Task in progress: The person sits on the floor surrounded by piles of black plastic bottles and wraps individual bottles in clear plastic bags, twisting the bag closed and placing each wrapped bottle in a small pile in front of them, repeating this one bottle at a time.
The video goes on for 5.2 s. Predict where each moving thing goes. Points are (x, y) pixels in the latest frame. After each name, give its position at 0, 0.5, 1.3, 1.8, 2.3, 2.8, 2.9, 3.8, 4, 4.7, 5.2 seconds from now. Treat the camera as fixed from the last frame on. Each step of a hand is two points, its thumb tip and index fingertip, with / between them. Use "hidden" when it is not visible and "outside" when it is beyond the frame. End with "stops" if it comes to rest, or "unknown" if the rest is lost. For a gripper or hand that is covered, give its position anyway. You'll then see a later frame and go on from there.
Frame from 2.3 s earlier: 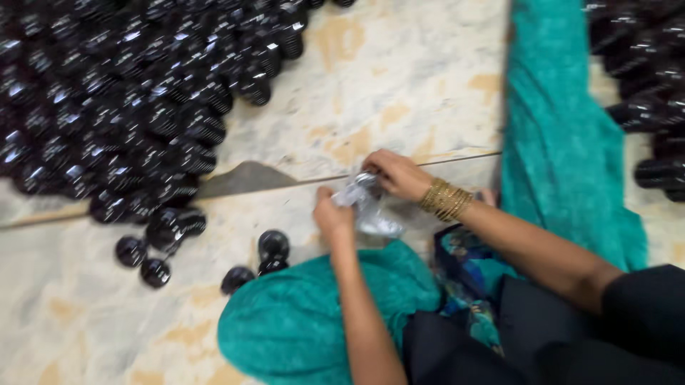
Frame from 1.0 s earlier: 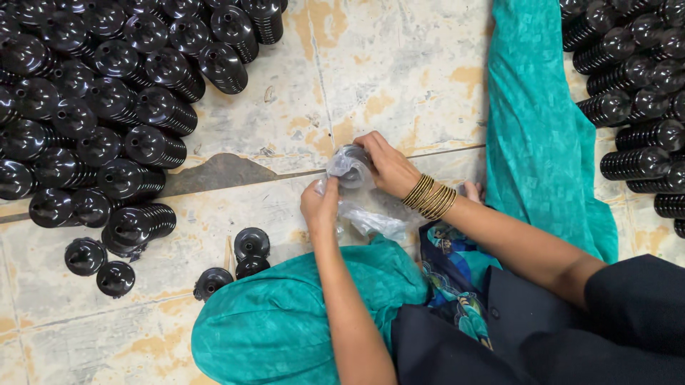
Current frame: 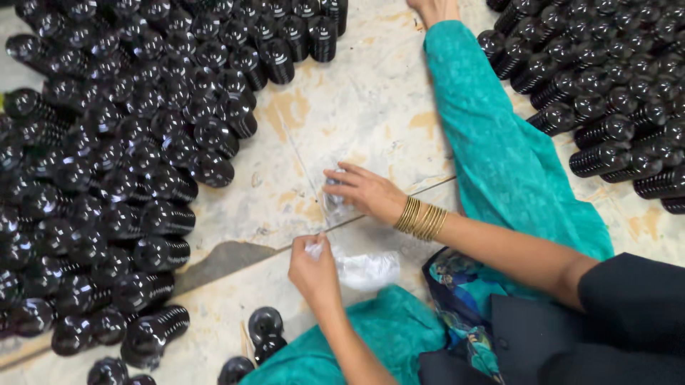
stack of black plastic lids: (339, 190) (359, 128) stops
stack of black plastic lids: (277, 60) (262, 63) (338, 206) (338, 206) (338, 206) (338, 206) (338, 206) (338, 206) (338, 206) (349, 222) (349, 223)
clear plastic bag: (337, 192) (356, 132) stops
clear plastic bag: hidden hidden hidden hidden (349, 237) (380, 226) (379, 223) (350, 219) (351, 222) (348, 204) (349, 220)
clear plastic bags: (362, 267) (332, 250) (352, 255) (369, 256) (361, 264) (365, 276) (365, 274) (359, 251) (362, 254) (362, 268) (344, 282)
left hand: (321, 237)/(316, 242) (300, 252)/(296, 227) (323, 251)/(311, 221) (328, 221)/(330, 225) (318, 223)/(328, 235) (360, 230)/(363, 236) (360, 230)/(363, 234) (332, 208)/(331, 223) (331, 205)/(332, 223) (330, 221)/(334, 222) (332, 225)/(327, 222)
right hand: (352, 201)/(327, 185) (269, 85)/(262, 48) (354, 198)/(338, 186) (344, 220)/(348, 220) (351, 202)/(353, 208) (379, 184)/(373, 190) (379, 182)/(373, 188) (368, 196)/(339, 184) (369, 200)/(336, 190) (368, 211)/(349, 195) (369, 242)/(342, 203)

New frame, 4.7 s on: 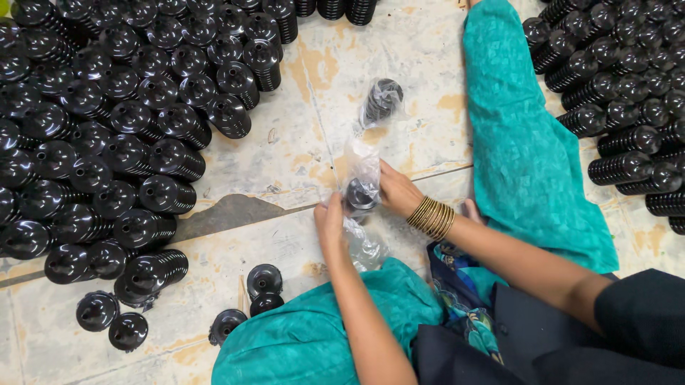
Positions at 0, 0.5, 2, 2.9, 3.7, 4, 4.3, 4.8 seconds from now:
stack of black plastic lids: (362, 195) (365, 193) (396, 60) stops
clear plastic bag: (362, 176) (364, 191) (394, 62) stops
clear plastic bag: hidden hidden hidden (364, 192) (368, 192) (365, 200) (365, 197) (384, 200)
clear plastic bags: (364, 244) (346, 254) (348, 206) (350, 209) (354, 217) (356, 216) (356, 215) (365, 254)
left hand: (339, 193)/(342, 195) (342, 196)/(337, 192) (343, 182)/(336, 177) (352, 176)/(343, 194) (351, 182)/(349, 186) (360, 187)/(355, 187) (351, 180)/(348, 187) (358, 192)/(363, 204)
right hand: (380, 187)/(364, 168) (380, 216)/(361, 173) (372, 177)/(361, 152) (375, 173)/(377, 178) (380, 166)/(376, 169) (377, 173)/(370, 176) (374, 176)/(372, 176) (395, 153)/(392, 168)

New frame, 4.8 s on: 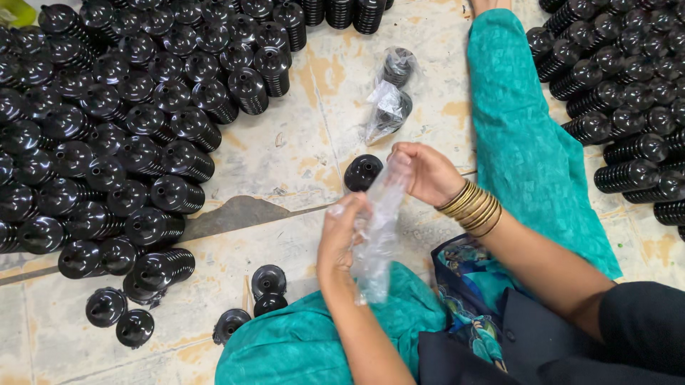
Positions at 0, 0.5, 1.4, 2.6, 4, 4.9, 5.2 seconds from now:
stack of black plastic lids: (363, 173) (363, 173) (363, 188) (367, 197) (379, 130) (388, 107) (388, 107)
stack of black plastic lids: (273, 72) (273, 72) (273, 72) (273, 72) (273, 72) (328, 146) (355, 160)
clear plastic bag: (385, 203) (367, 193) (368, 186) (369, 195) (375, 132) (385, 109) (385, 109)
clear plastic bags: (366, 257) (356, 227) (369, 228) (367, 240) (376, 230) (361, 198) (365, 208)
left hand: (360, 195)/(364, 206) (347, 180)/(344, 182) (340, 176)/(340, 184) (345, 205)/(336, 201) (349, 196)/(340, 191) (328, 185)/(325, 180) (370, 205)/(355, 181)
right hand: (396, 157)/(394, 171) (382, 163)/(366, 150) (374, 173)/(362, 166) (374, 187)/(366, 172) (383, 149)/(375, 119) (337, 152)/(321, 132) (378, 177)/(367, 151)

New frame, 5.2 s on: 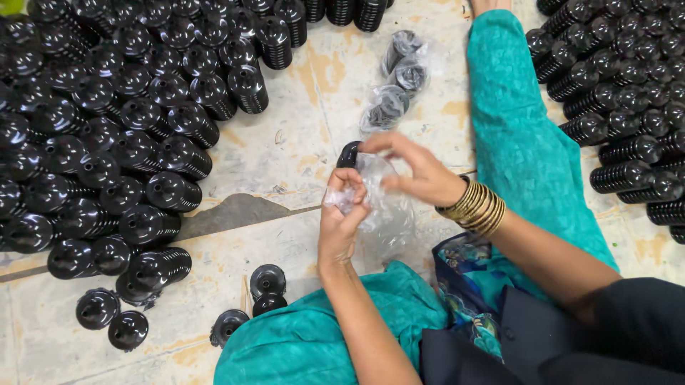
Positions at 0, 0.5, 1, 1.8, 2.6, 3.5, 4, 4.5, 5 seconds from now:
stack of black plastic lids: (352, 159) (352, 159) (352, 159) (352, 159) (357, 173) (359, 192) (375, 122) (383, 108) (383, 108)
stack of black plastic lids: (248, 89) (248, 89) (248, 89) (248, 89) (248, 89) (248, 89) (248, 89) (246, 89) (348, 162)
clear plastic bag: (383, 198) (382, 189) (386, 186) (373, 184) (359, 189) (355, 189) (372, 122) (381, 107) (381, 107)
clear plastic bags: (366, 209) (355, 208) (356, 208) (354, 196) (343, 197) (338, 210) (325, 204) (318, 193) (330, 185)
left hand: (370, 205)/(357, 181) (362, 184)/(360, 184) (367, 184)/(366, 188) (342, 170)/(339, 170) (337, 179)/(332, 183) (335, 198)/(330, 201) (306, 188)/(312, 179) (298, 190)/(305, 177) (314, 171)/(321, 161)
right hand: (379, 178)/(369, 151) (390, 171)/(387, 174) (392, 176)/(383, 171) (370, 149)/(358, 138) (362, 168)/(350, 163) (369, 174)/(360, 160) (369, 149)/(358, 123) (249, 100)/(234, 66) (352, 177)/(339, 158)

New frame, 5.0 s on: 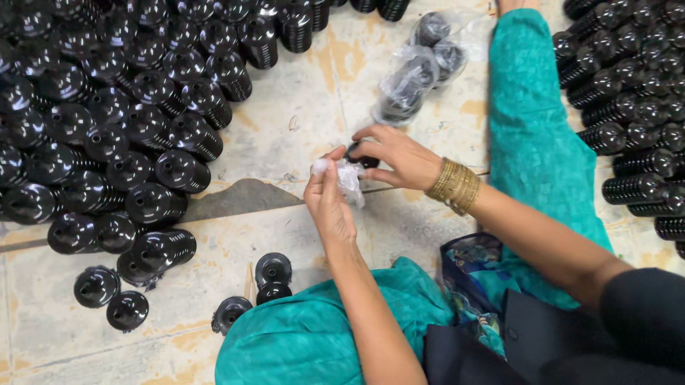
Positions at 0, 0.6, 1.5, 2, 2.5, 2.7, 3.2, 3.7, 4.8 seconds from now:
stack of black plastic lids: (363, 156) (384, 170) stops
clear plastic bags: (344, 179) (379, 199) (408, 202) (407, 221) (402, 224) (402, 222) (401, 199) (383, 178) (395, 194)
left hand: (328, 163)/(336, 152) (361, 172)/(372, 173) (388, 187)/(392, 191) (409, 193)/(402, 185) (392, 192)/(388, 195) (388, 186)/(390, 198) (373, 188)/(397, 208) (385, 173)/(390, 190) (394, 174)/(398, 180)
right hand: (367, 171)/(355, 151) (411, 168)/(405, 172) (425, 181)/(421, 176) (427, 192)/(405, 187) (420, 202)/(408, 186) (414, 197)/(407, 197) (430, 195)/(431, 187) (401, 189)/(397, 181) unknown

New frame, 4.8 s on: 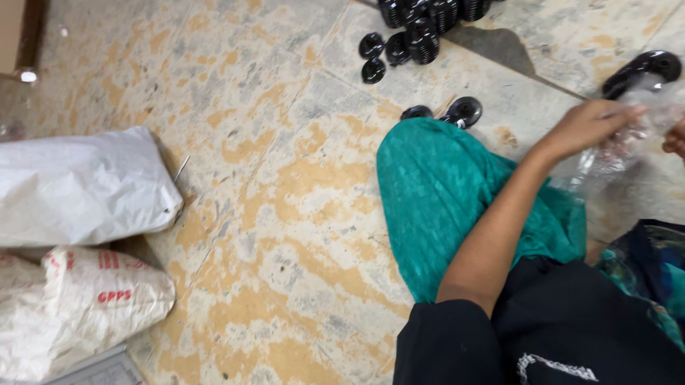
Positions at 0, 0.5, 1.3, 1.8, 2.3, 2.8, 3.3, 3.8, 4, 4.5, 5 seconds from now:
stack of black plastic lids: (642, 74) (642, 74) (642, 74) (642, 74) (642, 74) (642, 74) (617, 108) (632, 140) (652, 166) outside hidden
clear plastic bags: (626, 137) (617, 147) (622, 150) (612, 152) (629, 103) (596, 113) (592, 132) (580, 154) (602, 154) outside outside
left hand: (651, 109)/(647, 128) (614, 126)/(616, 138) (623, 117)/(624, 120) (606, 110)/(611, 126) (606, 87)/(606, 88) (584, 84)/(579, 91) (567, 102)/(562, 112) (579, 100)/(576, 100) (602, 111)/(601, 112) outside outside

